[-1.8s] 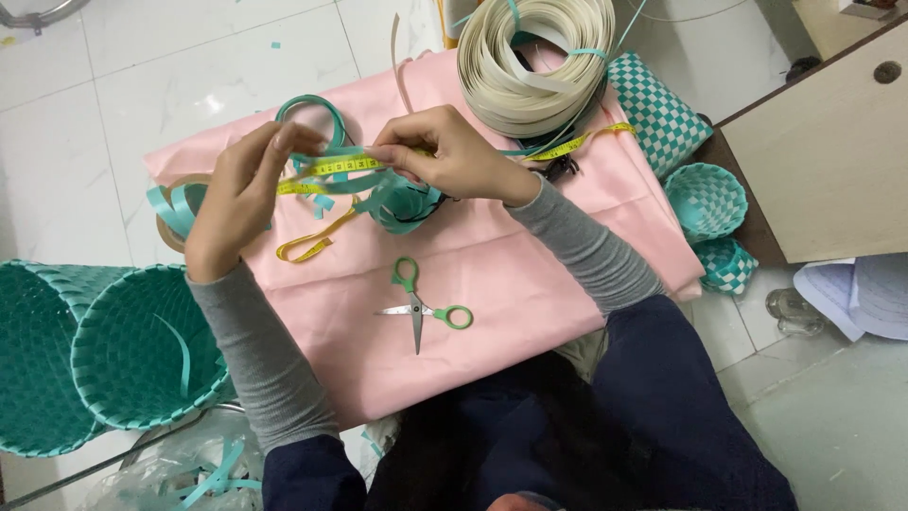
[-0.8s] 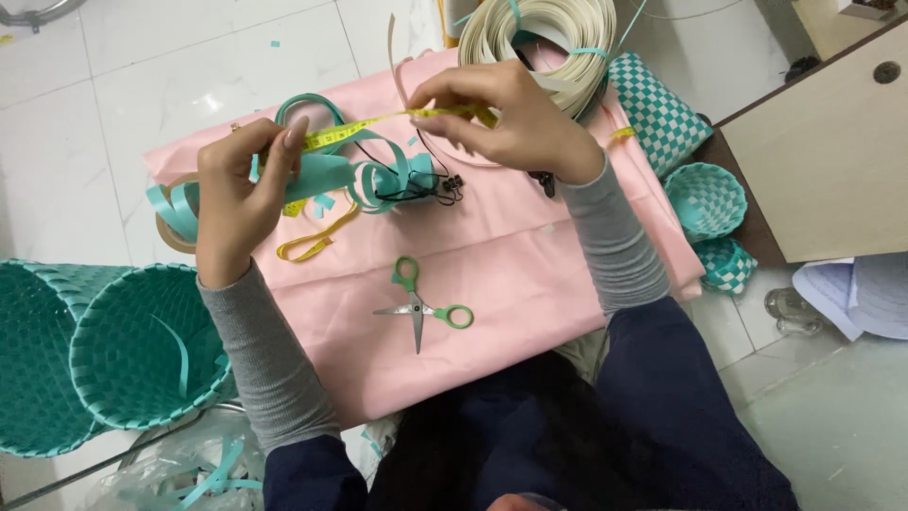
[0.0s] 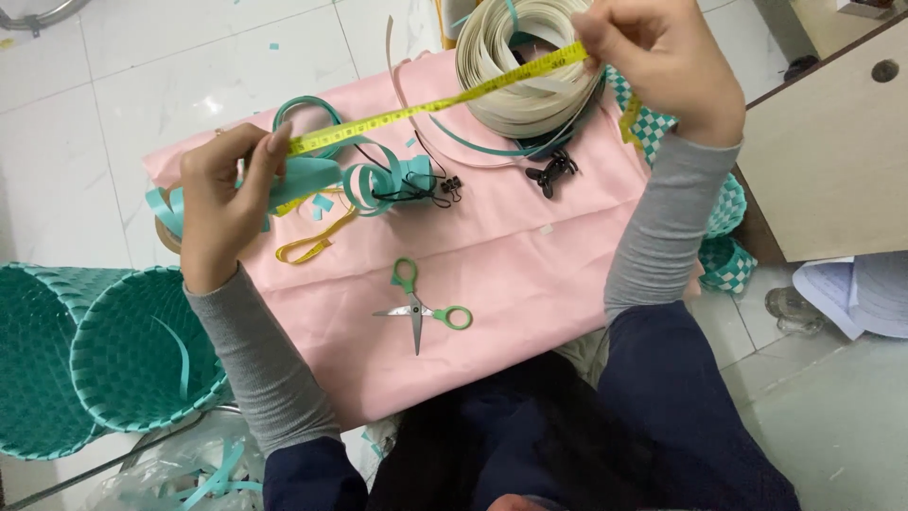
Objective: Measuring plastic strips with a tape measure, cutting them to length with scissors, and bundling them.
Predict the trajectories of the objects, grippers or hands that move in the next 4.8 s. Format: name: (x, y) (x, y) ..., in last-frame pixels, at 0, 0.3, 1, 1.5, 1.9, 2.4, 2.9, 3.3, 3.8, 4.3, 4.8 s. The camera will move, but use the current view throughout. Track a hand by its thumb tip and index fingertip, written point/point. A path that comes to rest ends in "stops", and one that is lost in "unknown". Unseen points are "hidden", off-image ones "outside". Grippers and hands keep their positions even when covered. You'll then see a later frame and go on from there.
yellow tape measure: (418, 109) (420, 108) (351, 157) (424, 168) (485, 152) (374, 183) (362, 212) (360, 212) (374, 232) (429, 218) (374, 206)
teal strip roll with black tie: (397, 182) (397, 181) (388, 198) (416, 201) (420, 200) (418, 211) (405, 214) (414, 215) (416, 237) (411, 231) (414, 196)
curled teal plastic strip: (306, 177) (304, 177) (324, 188) (329, 193) (318, 185) (345, 206) (312, 242) (310, 241) (370, 200) (390, 197) (328, 229)
left hand: (288, 135)/(288, 160) (287, 133)/(285, 162) (302, 139)/(303, 179) (319, 153)/(320, 171) (302, 144)/(299, 168) (334, 167)/(328, 201) (295, 207)/(295, 238) (292, 210)/(294, 238) (330, 209)/(337, 181) (398, 217)/(391, 226) (303, 198)/(307, 218)
right hand: (580, 30)/(574, 46) (565, 42)/(563, 41) (384, 175)/(369, 144) (538, 176)/(531, 168) (728, 113)/(727, 109) (403, 177)/(378, 145) (408, 204)/(402, 205) (413, 197)/(413, 205) (404, 223)/(404, 227) (402, 225)/(407, 233) (424, 194)/(429, 207)

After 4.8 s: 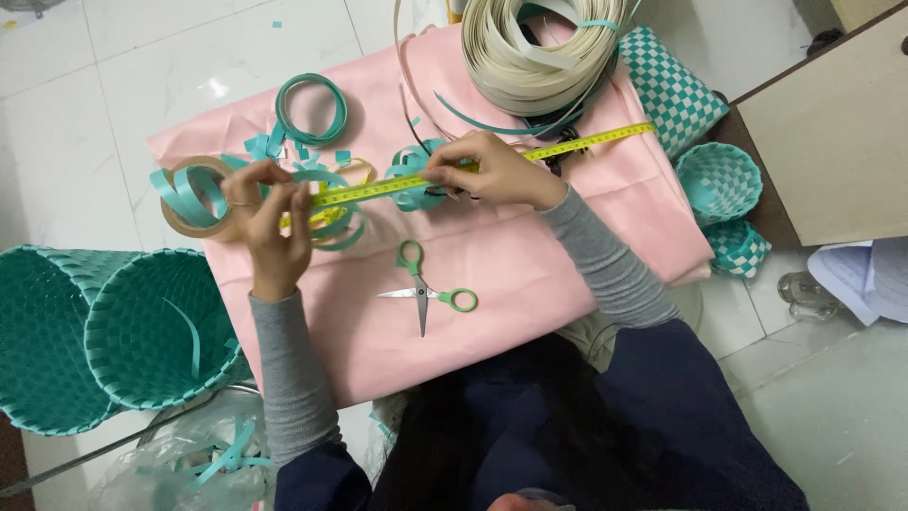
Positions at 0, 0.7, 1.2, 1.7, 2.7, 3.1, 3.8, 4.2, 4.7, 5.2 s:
yellow tape measure: (376, 189) (375, 184) (384, 185) (401, 209) (394, 212) (405, 211) (429, 196) stops
green-handled scissors: (421, 292) (421, 292) (421, 292) (421, 292) (421, 292) (421, 292) (421, 292) (432, 298) (437, 313) (470, 266)
curled teal plastic strip: (329, 213) (319, 203) (323, 208) (359, 226) (383, 239) (386, 243) stops
left hand: (302, 180)/(308, 201) (289, 180)/(293, 204) (310, 187)/(311, 209) (359, 205)/(358, 217) (376, 215)/(380, 213) (386, 220)/(392, 220) (383, 215)/(390, 214) (385, 216)/(390, 221) stops
right hand: (427, 176)/(433, 189) (436, 167)/(436, 176) (449, 165)/(443, 172) (406, 173)/(391, 179) (401, 198)/(391, 209) (408, 195)/(390, 182) (443, 305)/(431, 292) (456, 307)/(427, 273) (473, 313)/(445, 289) (482, 292)/(463, 263)

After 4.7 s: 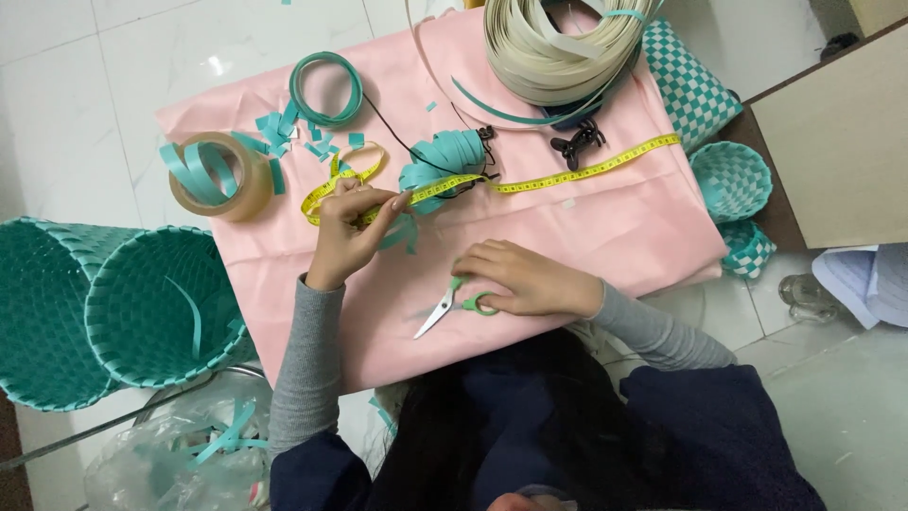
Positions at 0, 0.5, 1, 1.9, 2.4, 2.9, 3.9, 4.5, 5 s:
green-handled scissors: (447, 301) (482, 254) (443, 244) (443, 236) (444, 229) (447, 234) (451, 226) (466, 217) (468, 228)
curled teal plastic strip: (399, 233) (403, 232) (408, 235) (407, 227) (412, 234) (414, 236) (417, 245) (402, 251) (328, 214)
left hand: (404, 197)/(408, 203) (403, 198)/(409, 204) (411, 202)/(416, 208) (396, 188)/(407, 195) (408, 199)/(420, 197) (411, 205)/(423, 213) (417, 215)/(427, 222) (405, 301)/(409, 259) (321, 251)/(320, 241)
right hand: (484, 301)/(456, 276) (493, 281)/(475, 251) (439, 282)/(440, 253) (434, 275)/(438, 246) (438, 268)/(439, 239) (442, 274)/(442, 241) (439, 264)/(444, 238) (446, 254)/(449, 219) (445, 263)/(448, 221)

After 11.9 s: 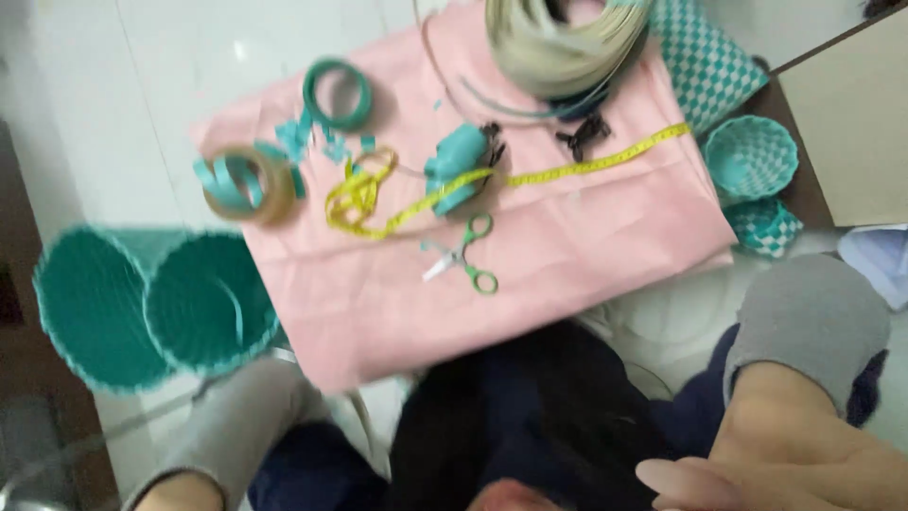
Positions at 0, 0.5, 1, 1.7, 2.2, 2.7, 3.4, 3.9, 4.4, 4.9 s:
yellow tape measure: (443, 192) (443, 192) (443, 192) (443, 192) (443, 192) (406, 230) (406, 210) (423, 257) (428, 269) (425, 277)
teal strip roll with black tie: (461, 168) (461, 168) (461, 168) (404, 236) (397, 231) (386, 227) (379, 223) (375, 227) (375, 227) (389, 226)
left hand: (177, 469)/(206, 435) (206, 408)/(239, 365) (423, 280)/(413, 208) (395, 276)/(380, 195) (397, 267)/(356, 187) (397, 255)/(354, 187) (388, 246)/(331, 184) (386, 270)/(336, 186) (345, 221)/(344, 224) (400, 256)/(382, 206)

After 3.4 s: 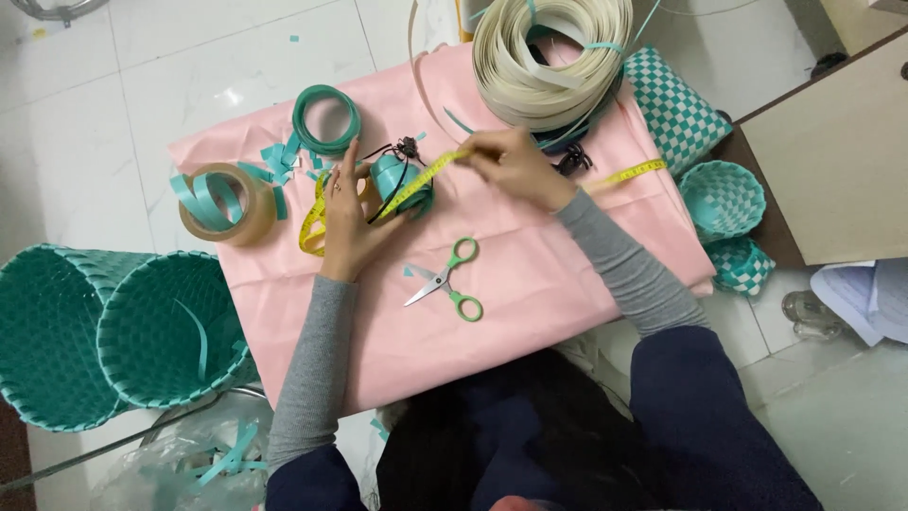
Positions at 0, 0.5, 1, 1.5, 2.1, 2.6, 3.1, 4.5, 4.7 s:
yellow tape measure: (430, 173) (448, 223) (452, 234) stops
teal strip roll with black tie: (402, 186) (397, 188) (397, 188) (412, 187) (411, 187) (405, 189) (408, 190) (416, 187) (422, 185)
left hand: (411, 210)/(351, 142) (409, 234)/(355, 142) (366, 182)/(365, 185) (424, 220)/(405, 164) (426, 219)/(414, 161) unknown
right hand: (472, 159)/(457, 156) (497, 229)/(470, 202) (508, 264)/(437, 193) (490, 211)/(456, 166) (426, 206)/(413, 186) (433, 207)/(418, 196) (440, 203)/(422, 200) (452, 194)/(449, 203) (461, 178)/(463, 202)

